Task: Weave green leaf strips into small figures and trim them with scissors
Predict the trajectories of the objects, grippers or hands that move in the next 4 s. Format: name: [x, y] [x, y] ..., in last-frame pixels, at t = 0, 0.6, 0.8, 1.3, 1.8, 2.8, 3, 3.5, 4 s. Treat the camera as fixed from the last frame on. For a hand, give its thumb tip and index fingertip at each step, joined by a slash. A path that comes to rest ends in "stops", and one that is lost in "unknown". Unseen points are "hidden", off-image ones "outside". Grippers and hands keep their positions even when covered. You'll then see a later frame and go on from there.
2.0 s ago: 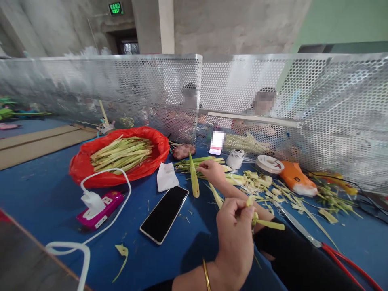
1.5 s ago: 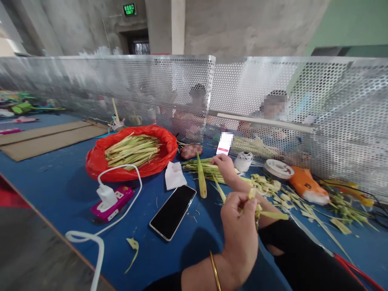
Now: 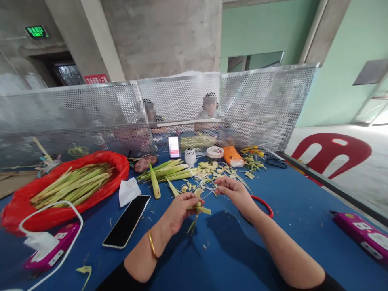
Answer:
woven green leaf figure: [198, 208] [172, 225] [159, 236] [157, 244] [155, 244] [153, 248] [152, 248] [147, 218] [164, 206]
red and yellow handled scissors: [255, 199] [255, 199] [255, 199] [243, 196] [239, 202] [198, 204] [199, 204] [246, 213] [248, 212]
thin white string: [208, 193] [200, 196] [191, 202] [169, 215] [168, 217] [166, 217] [162, 214] hidden hidden
left hand: [204, 198]/[202, 201] [176, 213]/[176, 214] [164, 224]/[164, 224] [161, 231]/[162, 231] [159, 230]/[160, 231] [158, 232]/[160, 234] [156, 232]/[158, 234] [147, 208]/[148, 205] [163, 196]/[164, 196]
right hand: [216, 186]/[215, 185] [224, 191]/[219, 190] [227, 188]/[224, 187] [262, 213]/[252, 201] [239, 218]/[234, 200] [197, 203]/[198, 212] [196, 206]/[199, 214] [253, 222]/[245, 210] [191, 200]/[185, 199]

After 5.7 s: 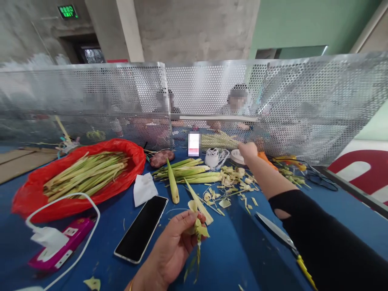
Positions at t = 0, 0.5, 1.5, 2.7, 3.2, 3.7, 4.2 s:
woven green leaf figure: [198, 227] [217, 256] [240, 240] [246, 242] [241, 239] [244, 242] [249, 247]
thin white string: [175, 210] [199, 216] [249, 227] hidden hidden hidden hidden
left hand: [200, 214]/[201, 216] [227, 239]/[225, 239] [247, 227]/[243, 232] [256, 231]/[250, 233] [251, 227]/[246, 228] [251, 231]/[243, 223] [255, 237]/[250, 232]
right hand: [229, 144]/[231, 142] [229, 241]/[212, 216] [252, 220]/[249, 226] [249, 226]/[244, 236] [248, 226]/[240, 233] [247, 226]/[245, 231] [244, 225]/[253, 235]

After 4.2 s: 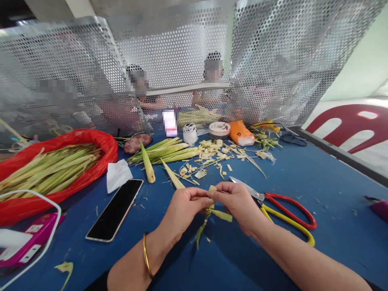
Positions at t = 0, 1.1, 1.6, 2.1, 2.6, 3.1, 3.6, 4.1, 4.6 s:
woven green leaf figure: [210, 209] [206, 201] [204, 200] [210, 213] [216, 219] [219, 221] [201, 194] [200, 198] [201, 198]
thin white string: hidden [211, 194] [208, 195] [217, 203] [227, 211] [239, 221] [208, 192] [206, 199] [206, 200]
left hand: [216, 200]/[214, 196] [209, 193]/[208, 191] [208, 191]/[206, 189] [213, 204]/[216, 205] [218, 214]/[213, 213] [224, 217]/[217, 217] [202, 188]/[198, 192] [202, 191]/[200, 195] [200, 193]/[201, 197]
right hand: [205, 191]/[215, 198] [213, 189]/[213, 198] [216, 191]/[211, 199] [215, 197]/[212, 204] [216, 201]/[219, 208] [213, 203]/[221, 210] [213, 194]/[219, 206] [213, 199]/[216, 210] [212, 205]/[217, 218]

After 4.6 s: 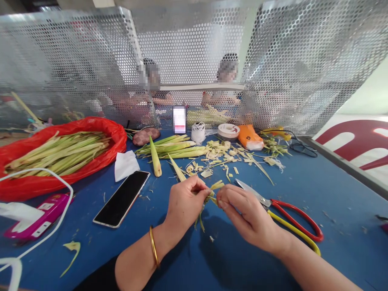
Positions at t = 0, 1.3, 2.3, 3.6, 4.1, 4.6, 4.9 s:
woven green leaf figure: [210, 196] [208, 191] [220, 218] [206, 212] [208, 201] [217, 212] [218, 213]
left hand: [208, 190]/[208, 194] [210, 185]/[206, 188] [217, 211]/[218, 215] [205, 199]/[210, 200] [207, 194]/[206, 195] [211, 203]/[212, 207] [214, 202]/[213, 205]
right hand: [222, 204]/[226, 216] [224, 193]/[229, 205] [220, 196]/[224, 209] [214, 204]/[214, 216] [218, 202]/[214, 209] [220, 202]/[221, 213] [223, 204]/[220, 212]

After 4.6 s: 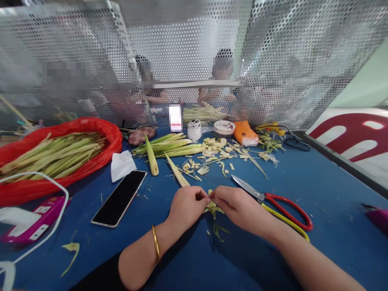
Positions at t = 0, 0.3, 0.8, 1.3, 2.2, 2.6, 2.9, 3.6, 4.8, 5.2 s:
woven green leaf figure: [213, 208] [214, 209] [215, 211] [214, 210] [217, 215] [218, 205] [215, 208] [221, 221] [221, 219] [219, 217]
left hand: [207, 200]/[208, 203] [210, 199]/[209, 201] [209, 206]/[208, 204] [208, 207]/[209, 207] [218, 206]/[216, 203] [212, 203]/[214, 196] [212, 205]/[210, 191] [220, 219]/[219, 211] [218, 210]/[220, 214] [216, 208]/[219, 212]
right hand: [216, 198]/[216, 209] [218, 200]/[215, 208] [218, 200]/[214, 208] [217, 199]/[212, 207] [216, 197]/[218, 203] [217, 190]/[222, 199] [215, 194]/[220, 203] [225, 204]/[225, 209] [230, 201]/[232, 209] [222, 201]/[224, 211]

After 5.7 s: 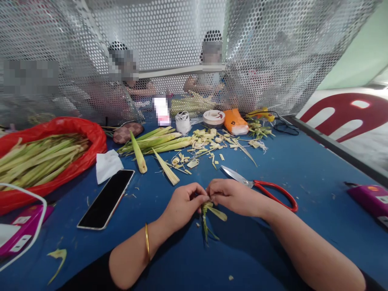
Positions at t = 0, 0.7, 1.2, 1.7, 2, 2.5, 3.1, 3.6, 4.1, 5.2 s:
woven green leaf figure: [207, 207] [206, 212] [206, 213] [206, 212] [207, 212] [206, 212] [207, 214] [207, 213] [210, 211] [208, 216]
thin white string: hidden hidden hidden [214, 189] [214, 196] [204, 185] [213, 194] [209, 195] hidden [214, 204]
left hand: [209, 198]/[208, 201] [208, 203]/[207, 198] [210, 204]/[212, 206] [210, 199]/[210, 204] [210, 197]/[211, 203] [206, 198]/[209, 199] [209, 211]/[208, 201] [212, 205]/[208, 193] [210, 204]/[211, 203] [209, 205]/[207, 209]
right hand: [215, 197]/[215, 205] [212, 202]/[219, 211] [204, 191]/[210, 200] [220, 184]/[214, 185] [219, 196]/[215, 198] [211, 197]/[210, 201] [214, 186]/[216, 186] [211, 199]/[213, 207] [212, 195]/[215, 202] [220, 197]/[217, 205]

